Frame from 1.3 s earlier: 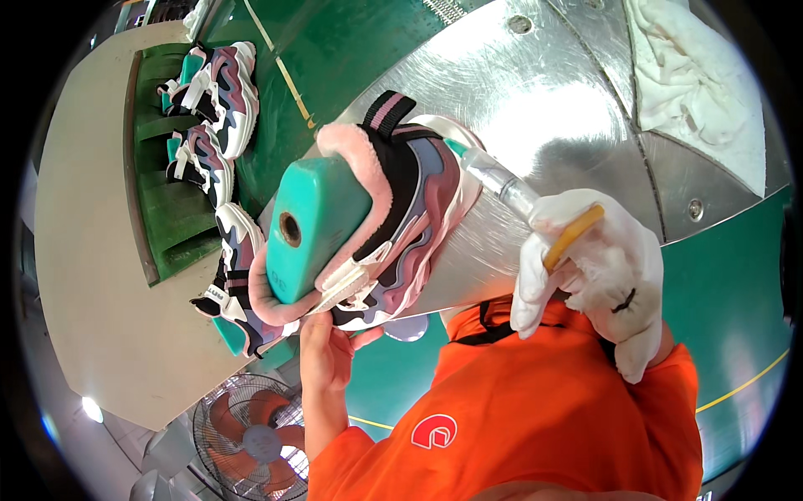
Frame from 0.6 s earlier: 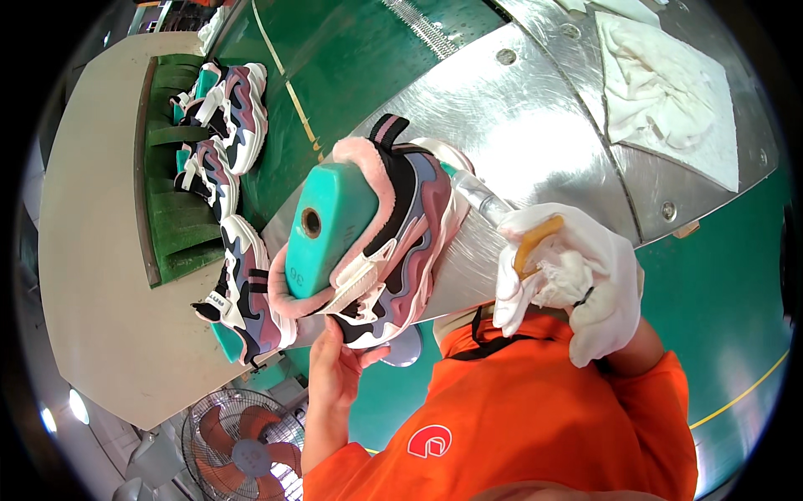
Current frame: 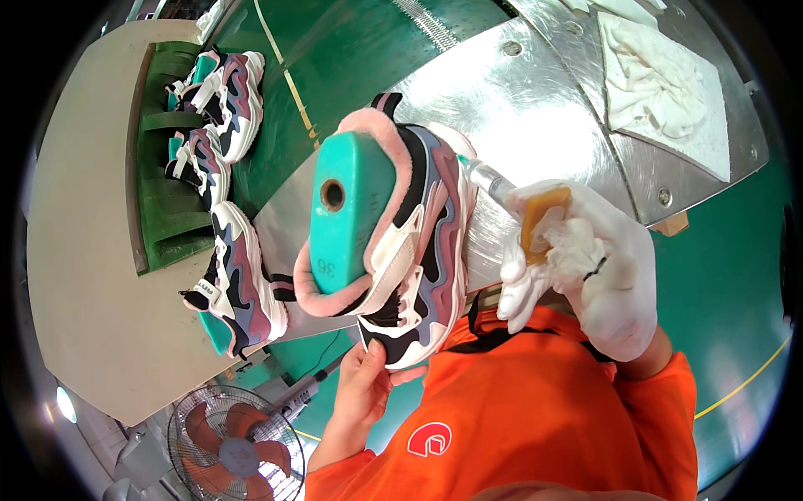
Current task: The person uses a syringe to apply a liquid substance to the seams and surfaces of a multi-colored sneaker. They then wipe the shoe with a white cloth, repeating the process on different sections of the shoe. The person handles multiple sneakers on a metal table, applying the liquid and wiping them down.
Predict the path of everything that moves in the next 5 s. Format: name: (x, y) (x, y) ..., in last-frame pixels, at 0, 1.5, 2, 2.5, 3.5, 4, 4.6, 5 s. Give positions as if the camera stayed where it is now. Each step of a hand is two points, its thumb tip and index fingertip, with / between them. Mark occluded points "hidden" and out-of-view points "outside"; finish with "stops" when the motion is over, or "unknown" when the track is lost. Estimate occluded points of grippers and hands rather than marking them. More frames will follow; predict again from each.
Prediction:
multi-colored sneaker on teal last: (391, 238) (388, 239) (363, 212) (366, 208) (383, 221) (365, 209) (396, 243) (394, 247)
clear syringe with green tip: (497, 188) (564, 144) (514, 132) (486, 133) (545, 46) (669, 102) (483, 107) (477, 119)
small wadded white cloth: (573, 250) (572, 230) hidden hidden hidden (671, 213) hidden hidden
left hand: (372, 340)/(402, 325) (336, 295)/(277, 236) (325, 225)/(291, 150) (336, 225)/(298, 150) (376, 266)/(302, 206) (299, 278)/(280, 216) (370, 316)/(274, 253) (374, 322)/(275, 264)
right hand: (543, 237)/(502, 203) (530, 290)/(560, 170) (543, 233)/(486, 183) (524, 229)/(465, 180) (529, 133)/(539, 50) (632, 210)/(647, 144) (483, 218)/(519, 214) (478, 243)/(513, 240)

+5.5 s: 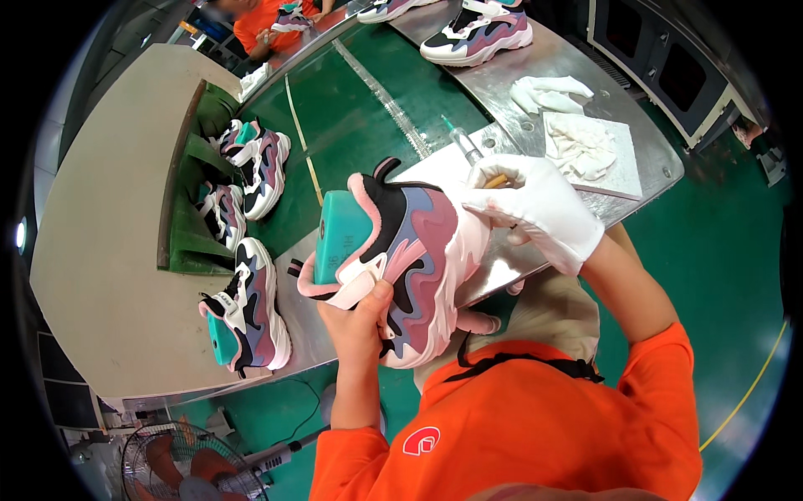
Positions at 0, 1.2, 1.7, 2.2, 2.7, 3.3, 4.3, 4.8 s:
multi-colored sneaker on teal last: (395, 263) (368, 202) (325, 130) (312, 176) stops
multi-colored sneaker on teal last: (477, 35) (477, 35) (477, 35) (485, 30) (357, 210) (381, 270) (340, 306) (349, 299)
clear syringe with green tip: (469, 150) (477, 107) (594, 162) (581, 161) (563, 156) hidden (359, 265) (371, 263)
small wadded white cloth: hidden hidden (567, 208) (571, 209) (563, 200) hidden (382, 233) (397, 232)
left hand: (387, 285)/(331, 255) (351, 200)/(338, 188) (323, 112)/(298, 113) (493, 43)/(459, 31) (394, 219)/(350, 223) (392, 251)/(382, 182) (369, 341)/(374, 337) (370, 342)/(370, 337)
right hand: (466, 195)/(474, 199) (481, 180)/(467, 150) (549, 235)/(572, 174) (545, 239)/(570, 185) (549, 223)/(562, 173) (557, 193)/(550, 148) (379, 233)/(380, 240) (383, 248)/(402, 241)

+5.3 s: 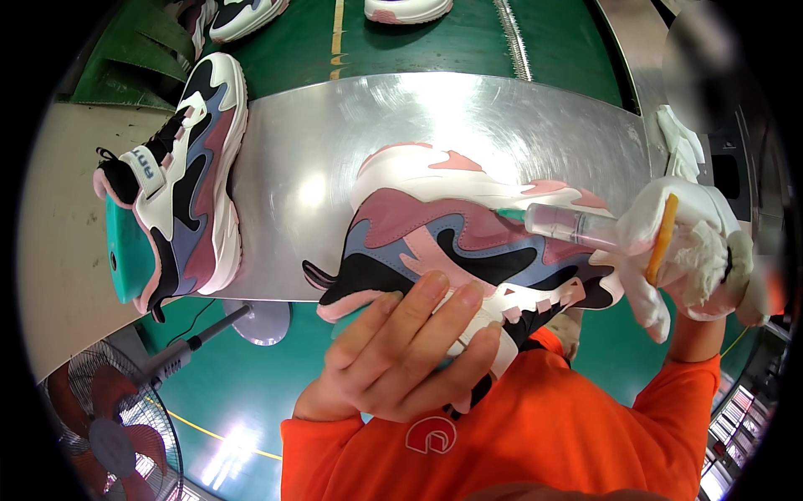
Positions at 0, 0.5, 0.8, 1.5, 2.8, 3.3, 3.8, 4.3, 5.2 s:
multi-colored sneaker on teal last: (464, 248) (481, 250) (491, 251) (494, 250) (488, 258) (500, 257) (524, 249) (552, 216) (547, 171)
clear syringe with green tip: (572, 225) (608, 229) (633, 233) (647, 243) (645, 273) (649, 284) (645, 280) (622, 262) (619, 237)
small wadded white cloth: (696, 257) (709, 261) (716, 262) (711, 278) (673, 313) (673, 324) (659, 346) (637, 340) (625, 322)
left hand: (469, 369)/(479, 330) (460, 335)/(471, 323) (441, 311)/(472, 316) (437, 305)/(455, 307) (479, 326)/(463, 323) (473, 325)/(462, 319) (478, 312)/(476, 280) (508, 279)/(512, 201) (481, 190)/(447, 103)
right hand: (682, 298)/(622, 221) (708, 305)/(643, 223) (741, 316)/(661, 235) (749, 324)/(660, 248) (690, 337)/(649, 288) (688, 349)/(654, 317) (656, 361)/(636, 300) (618, 407)/(631, 362) (594, 380)/(617, 291)

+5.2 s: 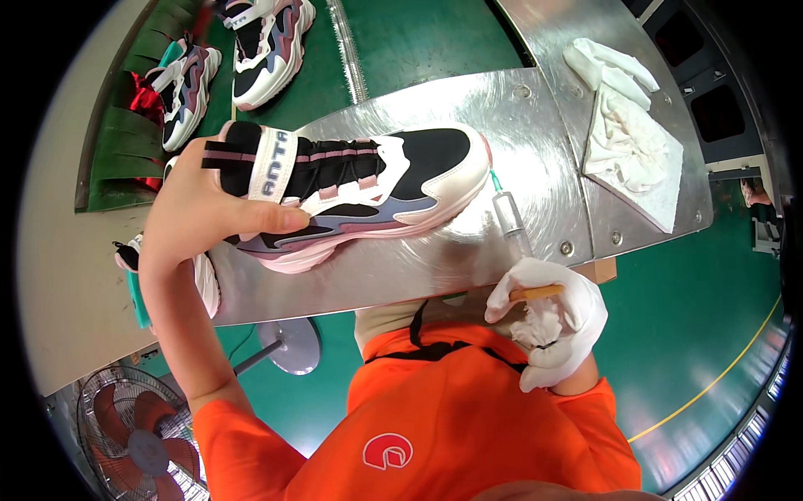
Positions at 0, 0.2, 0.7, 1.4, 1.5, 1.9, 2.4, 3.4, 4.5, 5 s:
multi-colored sneaker on teal last: (351, 190) (387, 215) (391, 261) (396, 238) (392, 236) (385, 196) (370, 202) (376, 246) (359, 225) (379, 220)
clear syringe with green tip: (511, 223) (584, 213) (637, 130) (611, 147) (628, 154) (637, 164) (612, 137) hidden (382, 115) (428, 138)
small wadded white cloth: (540, 323) (591, 306) (580, 165) (570, 218) (592, 218) (593, 208) (570, 179) (663, 242) (657, 261) (583, 203)
left hand: (296, 226)/(283, 163) (343, 276)/(307, 214) (381, 337)/(347, 307) (358, 317)/(328, 254) (355, 318)/(324, 256) (322, 309)/(307, 183) (474, 205)/(469, 180) (315, 162)/(322, 54) (247, 131)/(267, 52) (244, 131)/(277, 88)
right hand: (509, 392)/(514, 287) (548, 358)/(579, 250) (532, 168)/(602, 128) (518, 247)/(584, 163) (540, 236)/(605, 167) (546, 219)/(608, 169) (521, 184)/(579, 137) (659, 245)/(621, 178) (709, 457)/(472, 132) (625, 309)/(459, 153)

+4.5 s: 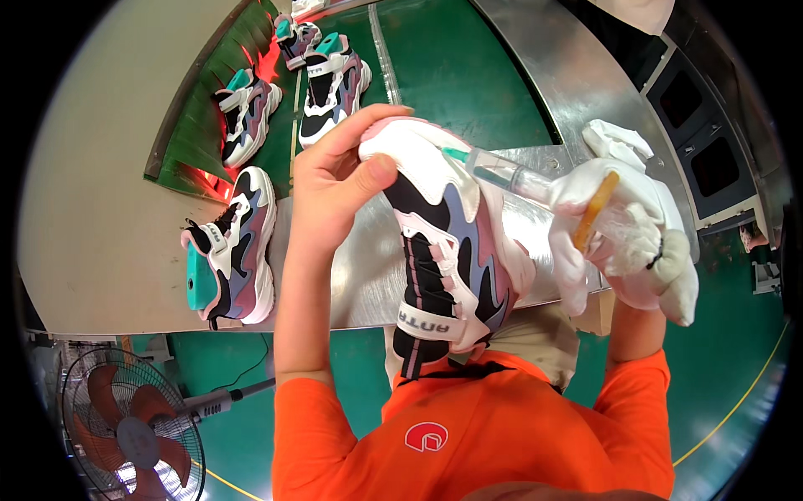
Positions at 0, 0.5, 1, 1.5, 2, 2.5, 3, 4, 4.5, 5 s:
multi-colored sneaker on teal last: (454, 244) (449, 252) (443, 265) (438, 263) (432, 265) (401, 273) (381, 262) (356, 272) (375, 277) (389, 275)
clear syringe with green tip: (512, 175) (503, 194) (526, 235) (558, 269) (569, 281) (571, 277) (550, 275) (543, 259) stops
small wadded white cloth: (625, 238) (592, 233) (610, 262) (632, 292) (637, 306) (629, 305) (606, 314) (592, 304) (586, 314) (577, 315)
left hand: (398, 162)/(398, 109) (362, 163)/(374, 136) (349, 159)/(371, 143) (345, 160)/(361, 143) (335, 163)/(354, 156) (308, 169)/(334, 183) (315, 162)/(337, 178) (296, 286)/(300, 277) (312, 322)/(321, 313) (337, 329)/(351, 323)
right hand: (669, 288)/(535, 191) (622, 297)/(524, 204) (645, 311)/(545, 255) (674, 337)/(576, 275) (685, 343)/(593, 286) (666, 341)/(594, 283) (630, 368)/(565, 291) (620, 364)/(555, 273) (600, 370)/(553, 280) (584, 376)/(540, 280)

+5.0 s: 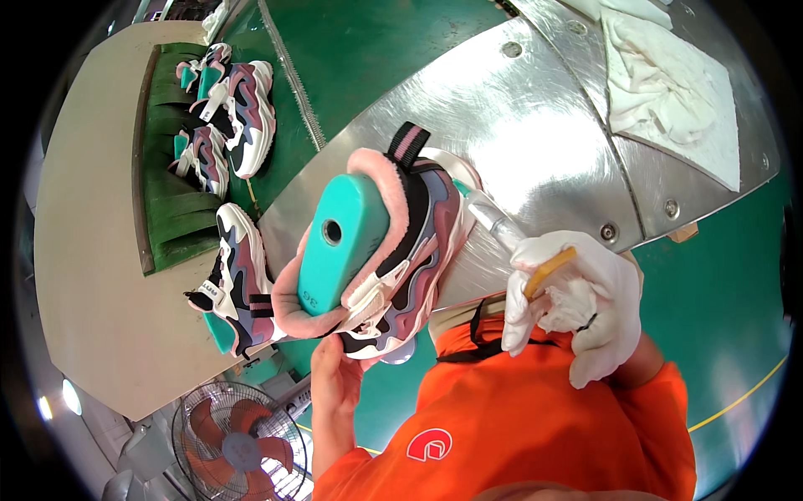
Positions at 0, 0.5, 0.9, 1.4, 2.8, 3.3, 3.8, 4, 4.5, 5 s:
multi-colored sneaker on teal last: (374, 253) (389, 252) (413, 257) (434, 262) (359, 227) (360, 215) (360, 216) (356, 217) (366, 243) (379, 250)
clear syringe with green tip: (497, 223) (497, 229) (493, 244) (493, 258) (500, 127) (470, 133) (479, 123) (462, 129) (663, 117) (530, 239)
small wadded white cloth: (568, 304) (563, 307) (558, 319) (563, 339) (543, 208) hidden hidden hidden (651, 197) (599, 329)
left hand: (327, 332)/(354, 311) (361, 352)/(391, 332) (414, 376)/(424, 345) (449, 380)/(464, 343) (330, 236)/(313, 181) (321, 222)/(317, 174) (323, 222)/(315, 175) (317, 217)/(318, 178) (349, 253)/(307, 194) (369, 279)/(306, 228)
right hand: (566, 405)/(507, 249) (531, 403)/(506, 251) (518, 374)/(504, 260) (528, 400)/(507, 276) (511, 212)/(502, 181) (501, 211)/(458, 190) (497, 210)/(454, 182) (498, 200)/(450, 183) (609, 240)/(641, 132) (573, 415)/(557, 312)

